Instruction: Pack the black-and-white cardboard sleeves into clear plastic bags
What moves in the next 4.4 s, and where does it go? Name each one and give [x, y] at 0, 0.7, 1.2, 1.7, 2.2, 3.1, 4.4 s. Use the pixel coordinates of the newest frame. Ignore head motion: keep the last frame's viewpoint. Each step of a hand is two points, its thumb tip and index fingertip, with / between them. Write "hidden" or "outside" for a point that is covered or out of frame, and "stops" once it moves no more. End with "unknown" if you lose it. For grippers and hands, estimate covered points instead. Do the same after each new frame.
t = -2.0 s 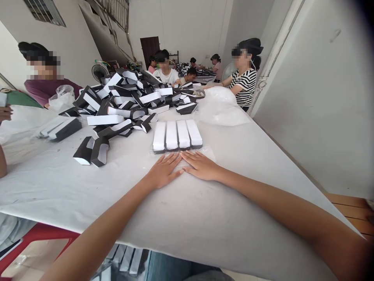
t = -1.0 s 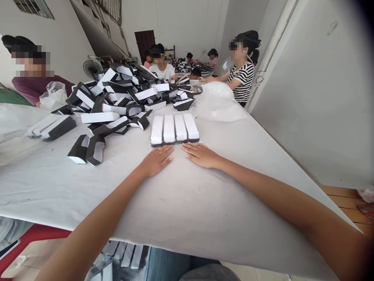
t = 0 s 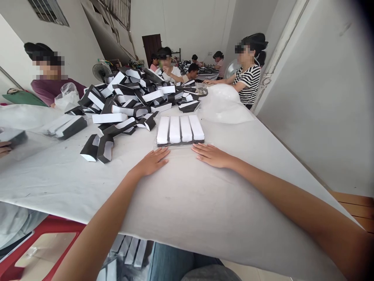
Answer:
left hand: [168, 160]/[171, 150] [157, 159]/[157, 150] [153, 151]/[152, 144] [162, 161]/[168, 154] [153, 156]/[160, 150] [153, 151]/[153, 157] [180, 166]/[184, 153]

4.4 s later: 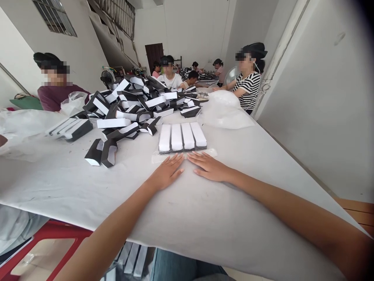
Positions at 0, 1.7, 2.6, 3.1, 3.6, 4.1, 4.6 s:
clear plastic bag: hidden hidden hidden [230, 113] [223, 112] [200, 134] [193, 136]
crumpled clear plastic bag: [229, 118] [229, 118] [229, 118] [229, 118] [224, 112] [207, 132] [202, 133]
left hand: [183, 171]/[187, 158] [154, 159]/[154, 161] unknown
right hand: [194, 171]/[186, 157] [219, 147]/[214, 153] [221, 143]/[217, 151] [221, 143]/[216, 148] [223, 138]/[222, 142] [225, 138]/[220, 139] [210, 149]/[205, 137]

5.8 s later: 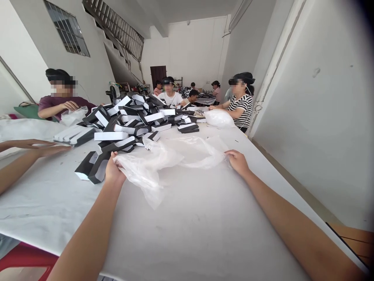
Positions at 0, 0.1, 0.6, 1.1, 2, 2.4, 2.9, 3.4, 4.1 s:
clear plastic bag: [146, 168] [145, 168] [157, 169] [163, 166] [147, 146] [149, 147] [160, 167] [147, 196] [157, 183]
crumpled clear plastic bag: [202, 154] [208, 150] [208, 150] [208, 150] [190, 140] [197, 136] stops
left hand: [112, 154]/[117, 156] [111, 155]/[116, 156] [129, 155]/[131, 152] [138, 155]/[141, 153] [122, 162]/[123, 160] [125, 157]/[127, 159] [146, 161]/[155, 165] [137, 155]/[142, 162] [144, 156]/[141, 161]
right hand: [232, 156]/[224, 155] [239, 152]/[234, 148] [174, 193]/[170, 178] [183, 197]/[172, 204] [200, 147]/[197, 150] [191, 144]/[197, 133] [185, 180]/[178, 176] [180, 193]/[175, 198] [187, 186]/[175, 192]

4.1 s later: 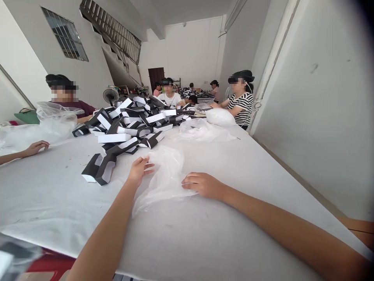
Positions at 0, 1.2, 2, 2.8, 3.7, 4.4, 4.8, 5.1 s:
clear plastic bag: [164, 181] [183, 199] [182, 188] [186, 188] [175, 171] [178, 174] [181, 164] [180, 164]
left hand: [149, 156]/[147, 161] [147, 160]/[149, 164] [151, 160]/[151, 160] [151, 156]/[153, 160] [150, 160]/[150, 158] [159, 166]/[159, 157] [153, 159]/[151, 161] [159, 168]/[150, 154]
right hand: [194, 184]/[182, 190] [179, 147]/[172, 151] [190, 148]/[187, 156] [199, 145]/[198, 149] [191, 155]/[193, 157] [196, 154]/[196, 154] [201, 149]/[198, 148] [200, 149]/[200, 149]

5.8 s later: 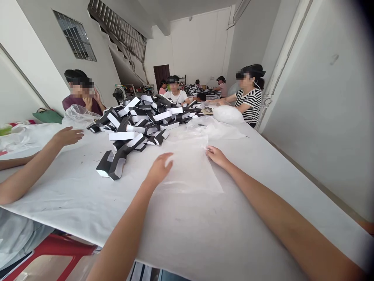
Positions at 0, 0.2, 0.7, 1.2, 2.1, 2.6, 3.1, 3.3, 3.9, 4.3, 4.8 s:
clear plastic bag: [187, 164] [192, 167] [201, 174] [199, 172] [193, 166] stops
black-and-white cardboard sleeve: [118, 165] [118, 165] [118, 165] [118, 165] [118, 165] [123, 159] [155, 145] [174, 150] [193, 153] [212, 155] [199, 214]
left hand: [174, 164]/[176, 155] [198, 188]/[203, 174] [202, 203]/[211, 186] [206, 203]/[210, 182] [191, 173]/[192, 166] [122, 168]/[115, 161] [152, 157]/[147, 150] [171, 158]/[168, 151] [192, 187]/[189, 162] [191, 176]/[197, 173] unknown
right hand: [206, 150]/[206, 146] [215, 143]/[215, 143] [225, 143]/[223, 145] [218, 147]/[220, 139] [198, 159]/[192, 154] [199, 161]/[193, 156] [198, 156]/[192, 144] [183, 170]/[177, 157] [193, 161]/[190, 155] [215, 166]/[210, 161] [214, 239]/[199, 216]

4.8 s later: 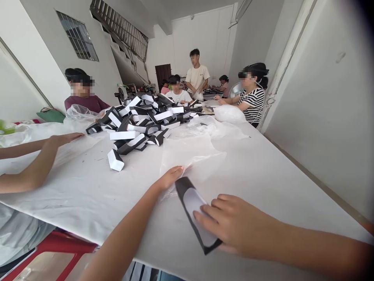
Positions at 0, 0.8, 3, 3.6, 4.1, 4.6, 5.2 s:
clear plastic bag: [191, 166] [187, 164] [187, 175] [177, 177] stops
black-and-white cardboard sleeve: [198, 215] [197, 180] hidden [190, 152] stops
black-and-white cardboard sleeve: [116, 160] [116, 160] [116, 160] [113, 159] [154, 152] [190, 157] [220, 188]
right hand: [213, 241]/[198, 217] [200, 202]/[197, 186] unknown

